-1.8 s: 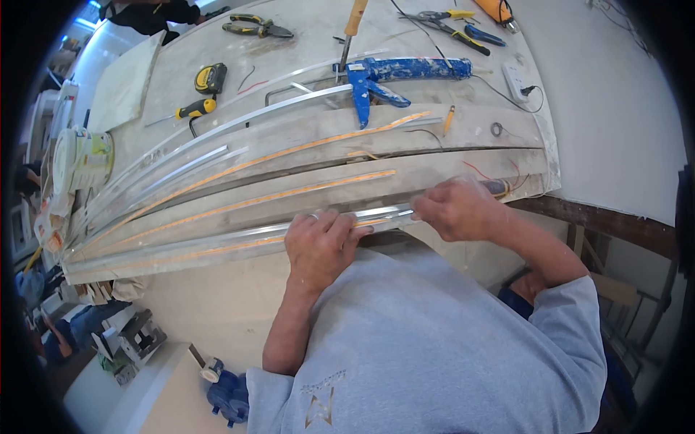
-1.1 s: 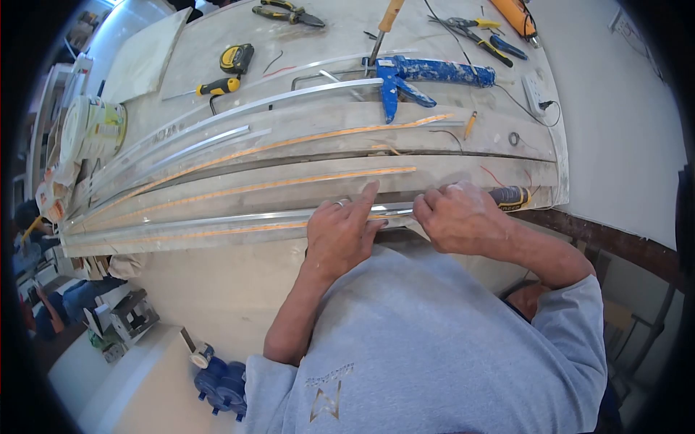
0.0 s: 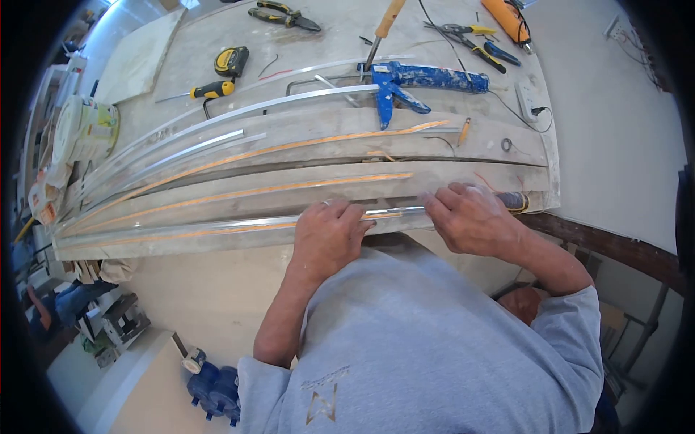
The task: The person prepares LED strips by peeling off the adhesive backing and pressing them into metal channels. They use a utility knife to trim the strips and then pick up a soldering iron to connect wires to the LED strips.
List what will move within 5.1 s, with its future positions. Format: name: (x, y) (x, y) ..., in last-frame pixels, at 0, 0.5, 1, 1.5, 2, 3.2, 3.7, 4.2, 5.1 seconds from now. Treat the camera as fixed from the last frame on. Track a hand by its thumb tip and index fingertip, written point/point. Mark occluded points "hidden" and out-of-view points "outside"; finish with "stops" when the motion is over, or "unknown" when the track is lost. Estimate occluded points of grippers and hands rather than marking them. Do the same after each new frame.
yellow and black striped screwdriver: (456, 205) (463, 208) (461, 209) (456, 212) (444, 203) (441, 188) (439, 196) (442, 164) (442, 165)
orange LED strip: (237, 230) (236, 230) (236, 230) (238, 232) (233, 233) (233, 228) (237, 228) (235, 218) (233, 201)
long aluminium channel: (239, 224) (238, 223) (238, 224) (240, 226) (235, 226) (235, 223) (240, 222) (240, 222) (235, 205)
left hand: (366, 222)/(359, 213) (365, 221)/(357, 211) (365, 222)/(357, 213) (369, 225)/(361, 217) (369, 224)/(358, 219) (371, 221)/(362, 214) (370, 220)/(364, 210) (362, 210)/(362, 194) (361, 190)/(360, 183)
right hand: (441, 218)/(431, 193) (450, 217)/(444, 199) (448, 219)/(444, 205) (430, 226)/(425, 202) (425, 219)/(419, 205) (424, 204)/(418, 198) (419, 206)/(420, 205) (414, 159)/(412, 147) (405, 190)/(405, 179)

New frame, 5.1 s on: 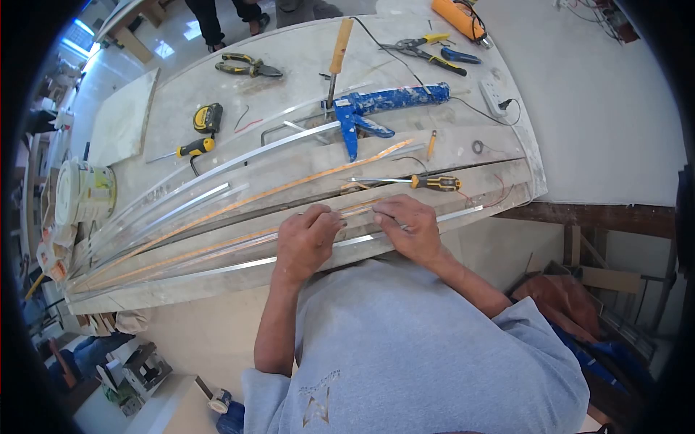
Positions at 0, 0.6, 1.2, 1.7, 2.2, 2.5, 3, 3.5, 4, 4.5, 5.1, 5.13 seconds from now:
orange LED strip: (228, 250) (221, 250) (208, 252) (215, 254) (217, 253) (216, 254) (209, 256) (206, 257) (209, 256) stops
long aluminium channel: (230, 253) (223, 253) (210, 254) (217, 256) (219, 255) (218, 256) (212, 258) (208, 258) (211, 257) stops
left hand: (340, 222)/(336, 216) (339, 221)/(337, 198) (322, 227)/(322, 206) (318, 225)/(318, 214) (315, 224)/(317, 213) (315, 224)/(317, 213) (299, 225)/(296, 209) (299, 225)/(296, 212) (300, 225)/(298, 210) (299, 225)/(299, 212) (300, 226)/(303, 220) (300, 226)/(303, 220)
right hand: (380, 215)/(378, 205) (371, 204)/(376, 200) (373, 213)/(373, 208) (369, 216)/(369, 202) (365, 219)/(362, 216) (358, 215)/(356, 206) (351, 213)/(354, 212) (353, 207)/(350, 200) (363, 210)/(357, 204) (380, 205)/(374, 198) (373, 217)/(372, 207) (375, 214)/(373, 204)

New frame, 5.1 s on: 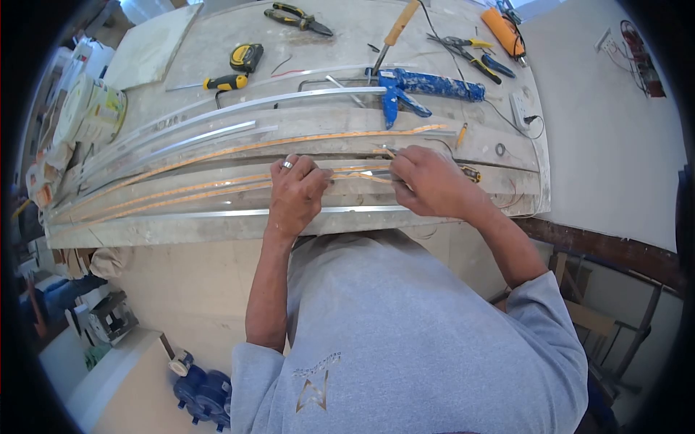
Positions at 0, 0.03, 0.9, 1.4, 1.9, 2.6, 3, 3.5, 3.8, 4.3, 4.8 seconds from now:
orange LED strip: (223, 192) (223, 192) (216, 194) (177, 203) (164, 212) (164, 216) (194, 196) (231, 191) (244, 193) stops
long aluminium channel: (225, 194) (225, 194) (218, 196) (178, 205) (166, 214) (166, 218) (195, 199) (233, 194) (246, 195) stops
left hand: (323, 180)/(329, 172) (323, 180)/(329, 172) (324, 181)/(328, 171) (330, 182)/(325, 179) (329, 183)/(327, 179) (327, 185)/(330, 175) (360, 181)/(362, 166) (372, 180)/(371, 169) (394, 175)/(390, 168) (396, 174)/(387, 172) (395, 170)/(388, 177)
right hand: (405, 183)/(405, 173) (406, 181)/(406, 171) (378, 178)/(372, 171) (369, 181)/(365, 173) (363, 181)/(361, 171) (367, 182)/(370, 171) (383, 173)/(379, 162) (414, 171)/(414, 166) (413, 166)/(411, 172) (417, 165)/(417, 170) (420, 166)/(421, 179)

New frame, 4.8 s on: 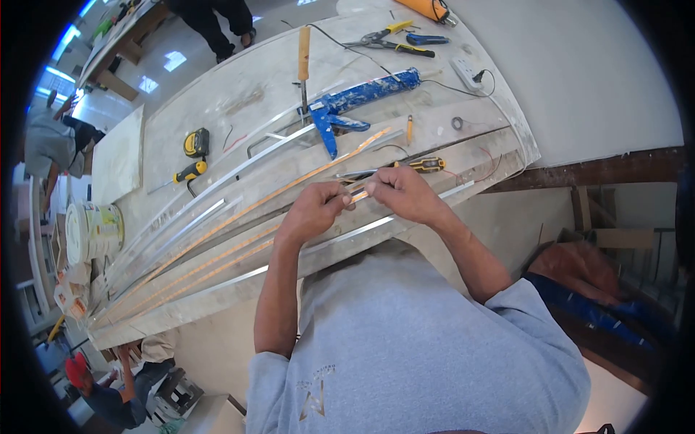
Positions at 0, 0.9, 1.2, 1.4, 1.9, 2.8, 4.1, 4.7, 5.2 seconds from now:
orange LED strip: (228, 265) (229, 264) (219, 273) (208, 269) (210, 271) (202, 283) (207, 280) stops
long aluminium channel: (230, 267) (230, 266) (220, 274) (211, 273) (212, 277) (204, 281) (210, 278) stops
left hand: (349, 196)/(348, 204) (350, 197)/(349, 202) (345, 190)/(354, 194) (326, 205)/(337, 199) (321, 216)/(332, 205) (310, 219)/(318, 211) (315, 228)/(308, 215) (311, 226)/(306, 217) (307, 229)/(304, 218)
right hand: (368, 185)/(377, 194) (375, 193)/(365, 185) (363, 200)/(364, 187) (364, 201)/(366, 193) (362, 207)/(367, 200) (341, 221)/(342, 217) (333, 222)/(335, 207) (328, 217)/(331, 213) (326, 216)/(328, 211)

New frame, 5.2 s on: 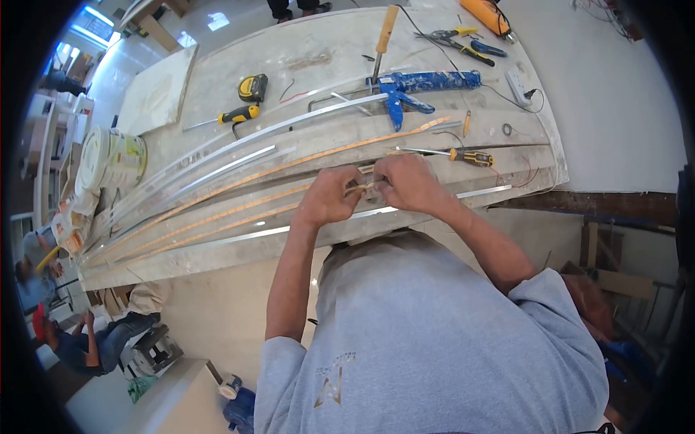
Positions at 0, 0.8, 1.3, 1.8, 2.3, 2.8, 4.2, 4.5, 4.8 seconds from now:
long aluminium channel: (241, 225) (241, 225) (241, 225) (241, 225) (241, 225) (241, 225) (251, 214) stops
left hand: (359, 191)/(359, 181) (362, 194)/(358, 186) (363, 188)/(359, 184) (365, 182)/(362, 180) (360, 185)/(365, 177) (362, 183)/(362, 183) (366, 190)/(371, 170) (372, 185)/(374, 168) (370, 183)/(371, 167)
right hand: (382, 182)/(384, 178) (381, 182)/(381, 175) (386, 183)/(386, 178) (385, 185)/(388, 179) (382, 182)/(388, 177) (385, 185)/(390, 180) (385, 180)/(393, 194) (394, 177)/(401, 195) (398, 185)/(405, 182)

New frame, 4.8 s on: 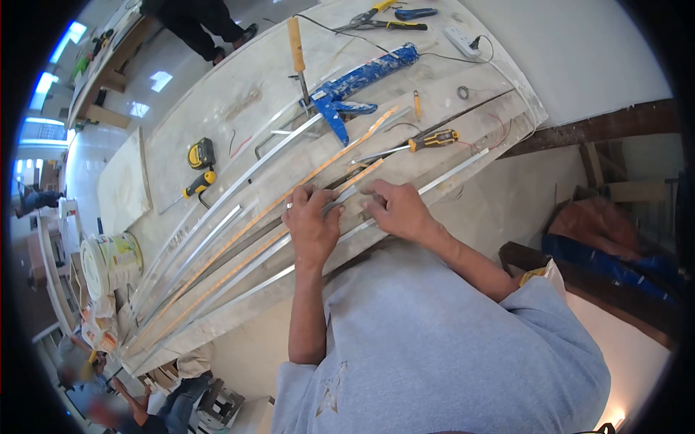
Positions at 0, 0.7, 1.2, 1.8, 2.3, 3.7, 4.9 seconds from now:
yellow and black striped screwdriver: (410, 145) (410, 145) (410, 145) (410, 145) (410, 145) (362, 184) (365, 190)
orange LED strip: (241, 282) (238, 287) (224, 290) (227, 287) (225, 288) (228, 297) (228, 297)
long aluminium channel: (245, 271) (240, 289) stops
left hand: (338, 209)/(332, 193) (333, 224)/(332, 209) (309, 233)/(299, 227) (309, 234)/(298, 234) stops
right hand: (365, 201)/(372, 193) (349, 205)/(353, 197) (352, 207)/(351, 202) (323, 225)/(316, 215) (328, 221)/(321, 220) (360, 197)/(326, 204) (354, 209)/(322, 209)

